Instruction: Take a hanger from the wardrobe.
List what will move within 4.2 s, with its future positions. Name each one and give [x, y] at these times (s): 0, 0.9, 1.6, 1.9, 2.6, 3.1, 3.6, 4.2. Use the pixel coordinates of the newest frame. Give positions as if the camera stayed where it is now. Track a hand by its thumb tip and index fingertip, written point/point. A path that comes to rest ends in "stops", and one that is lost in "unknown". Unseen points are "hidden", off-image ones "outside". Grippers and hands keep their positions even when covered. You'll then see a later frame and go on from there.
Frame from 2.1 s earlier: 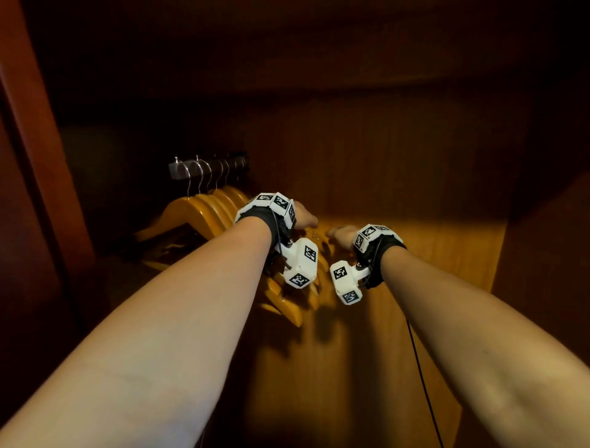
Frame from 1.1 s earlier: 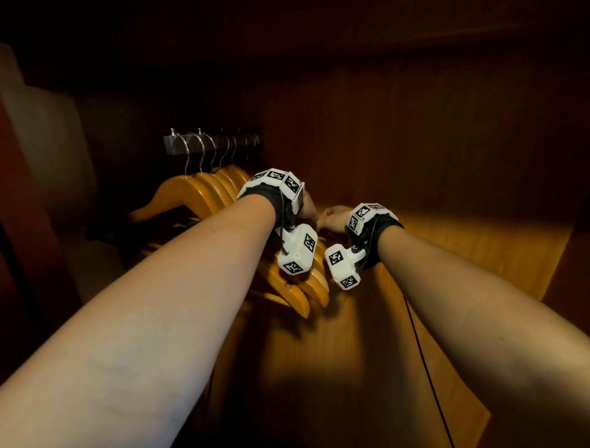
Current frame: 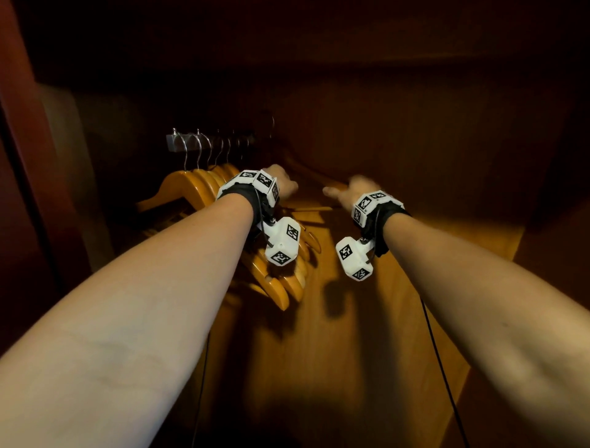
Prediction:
wooden hanger: [281, 162] [371, 169] hidden hidden hidden hidden hidden hidden
left hand: [296, 186]/[290, 189] [409, 189]/[407, 203] unknown
right hand: [325, 186]/[347, 187] [433, 226]/[442, 212] unknown

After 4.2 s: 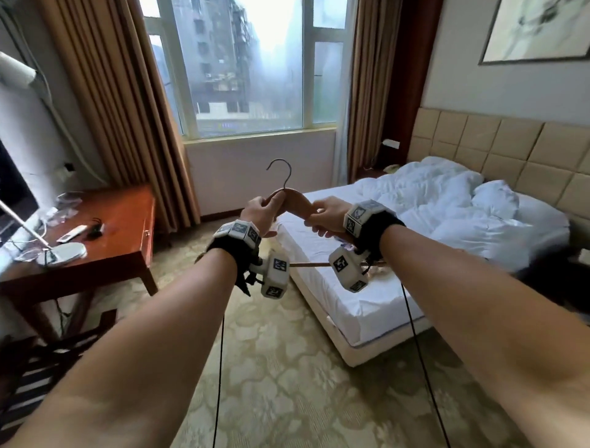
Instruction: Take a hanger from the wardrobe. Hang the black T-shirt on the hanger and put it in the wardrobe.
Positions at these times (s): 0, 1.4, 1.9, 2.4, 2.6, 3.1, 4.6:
wooden hanger: [289, 202] [380, 179] [391, 201] [389, 219] [388, 224] [381, 219] [383, 167]
black printed T-shirt: [370, 237] [370, 237] [370, 237] [370, 237] [370, 237] [367, 230] [366, 174]
left hand: [283, 191]/[276, 208] [354, 185]/[353, 186] [370, 203]/[371, 204] [370, 227]/[374, 228] [368, 228]/[369, 232] [367, 214]/[367, 216] [374, 141]/[377, 147]
right hand: [306, 223]/[306, 221] [377, 186]/[377, 185] [389, 206]/[388, 206] [387, 223]/[387, 221] [384, 226]/[385, 227] [376, 223]/[378, 220] [375, 172]/[377, 171]

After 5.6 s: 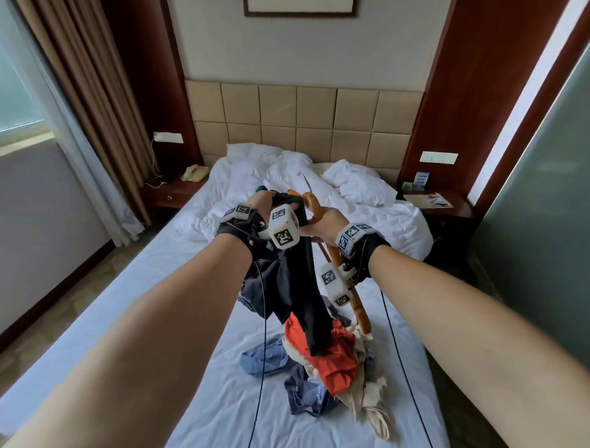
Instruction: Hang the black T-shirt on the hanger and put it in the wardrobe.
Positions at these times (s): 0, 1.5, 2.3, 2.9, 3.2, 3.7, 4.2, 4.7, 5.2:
wooden hanger: [315, 209] [262, 181] [258, 217] [226, 220] [226, 192] [239, 175] [247, 197] [248, 185] [253, 189]
black printed T-shirt: [288, 272] [218, 289] [229, 301] [184, 293] [192, 285] [216, 317] [226, 309] [223, 301] [232, 310]
left hand: [270, 194]/[281, 203] [228, 197]/[226, 205] [213, 187]/[224, 194] [184, 158]/[195, 174] [188, 191]/[174, 190] [223, 256]/[228, 246] [228, 208]/[228, 213] [226, 218]/[231, 204] [233, 207]/[238, 213]
right hand: [297, 230]/[307, 227] [246, 203]/[253, 201] [254, 246]/[251, 236] [197, 244]/[213, 236] [216, 219]/[215, 212] [228, 198]/[232, 197] [227, 226]/[238, 222] [234, 217]/[242, 210] [244, 206]/[253, 211]

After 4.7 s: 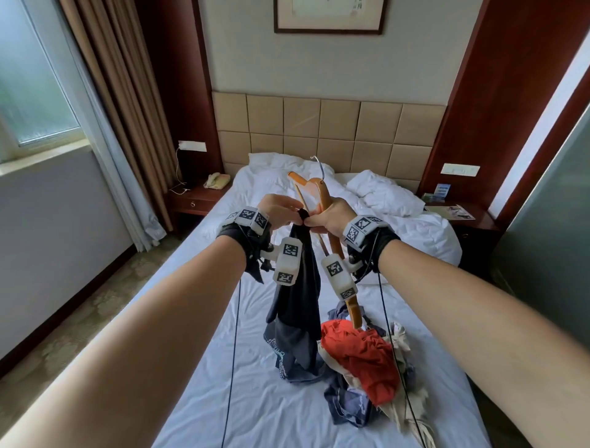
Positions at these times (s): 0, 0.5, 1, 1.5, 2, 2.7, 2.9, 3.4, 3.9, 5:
wooden hanger: [320, 193] [328, 197] [357, 194] [372, 203] [345, 204] [356, 213] [349, 214] [338, 210] [327, 193] [315, 188]
black printed T-shirt: [296, 305] [306, 314] [295, 314] [271, 292] [313, 312] [342, 300] [330, 306] [327, 304] [332, 283] [337, 279]
left hand: [300, 224]/[303, 211] [307, 215]/[310, 221] [282, 203]/[276, 204] [268, 198]/[272, 200] [334, 190]/[333, 196] [369, 193]/[344, 203] [365, 199]/[343, 213] [357, 202]/[329, 212] [336, 183]/[314, 191] [320, 178]/[302, 195]
right hand: [307, 224]/[312, 217] [318, 213]/[326, 219] [359, 182]/[360, 200] [381, 183]/[381, 213] [350, 181]/[360, 212] [351, 182]/[342, 209] [354, 195]/[341, 210] [358, 227]/[365, 232] [389, 236]/[392, 239] [411, 227]/[404, 228]

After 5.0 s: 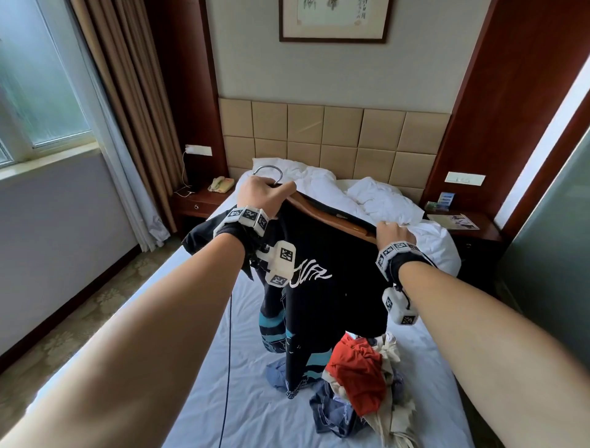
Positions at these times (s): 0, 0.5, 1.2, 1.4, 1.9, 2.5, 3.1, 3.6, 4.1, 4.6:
wooden hanger: [289, 196] [293, 206] [305, 194] [321, 181] [328, 182] [308, 177] [296, 180] [285, 177] [285, 181] [296, 173]
black printed T-shirt: [313, 286] [304, 283] [310, 288] [306, 292] [292, 291] [301, 289] [287, 293] [283, 287] [282, 285] [295, 287]
left hand: [294, 186]/[278, 202] [301, 196]/[282, 208] [306, 174]/[295, 197] [283, 179]/[273, 201] [247, 196]/[249, 202] [292, 199]/[281, 195] [315, 178]/[296, 182] [300, 178]/[287, 180] [297, 180]/[286, 183] [310, 171]/[296, 176]
right hand: [391, 236]/[386, 237] [369, 228]/[372, 228] [323, 214]/[324, 208] [341, 206]/[343, 192] [341, 202]/[347, 192] [326, 199]/[329, 187] [317, 215]/[327, 213] [373, 245]/[373, 234] [386, 240]/[380, 230] [380, 240]/[381, 233]

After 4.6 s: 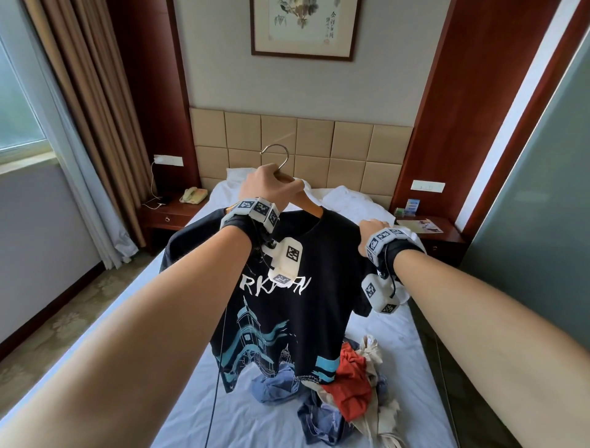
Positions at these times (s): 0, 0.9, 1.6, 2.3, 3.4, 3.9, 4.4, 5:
wooden hanger: [284, 183] [340, 188] [332, 185] [422, 180] hidden hidden hidden hidden
black printed T-shirt: [286, 296] [313, 296] [306, 302] [385, 309] hidden hidden hidden hidden
left hand: [298, 181]/[284, 186] [252, 208]/[249, 215] [304, 204]/[291, 212] [394, 198]/[386, 190] unknown
right hand: [364, 246]/[364, 239] [344, 204]/[353, 200] [336, 201]/[344, 196] [447, 216]/[453, 220] unknown

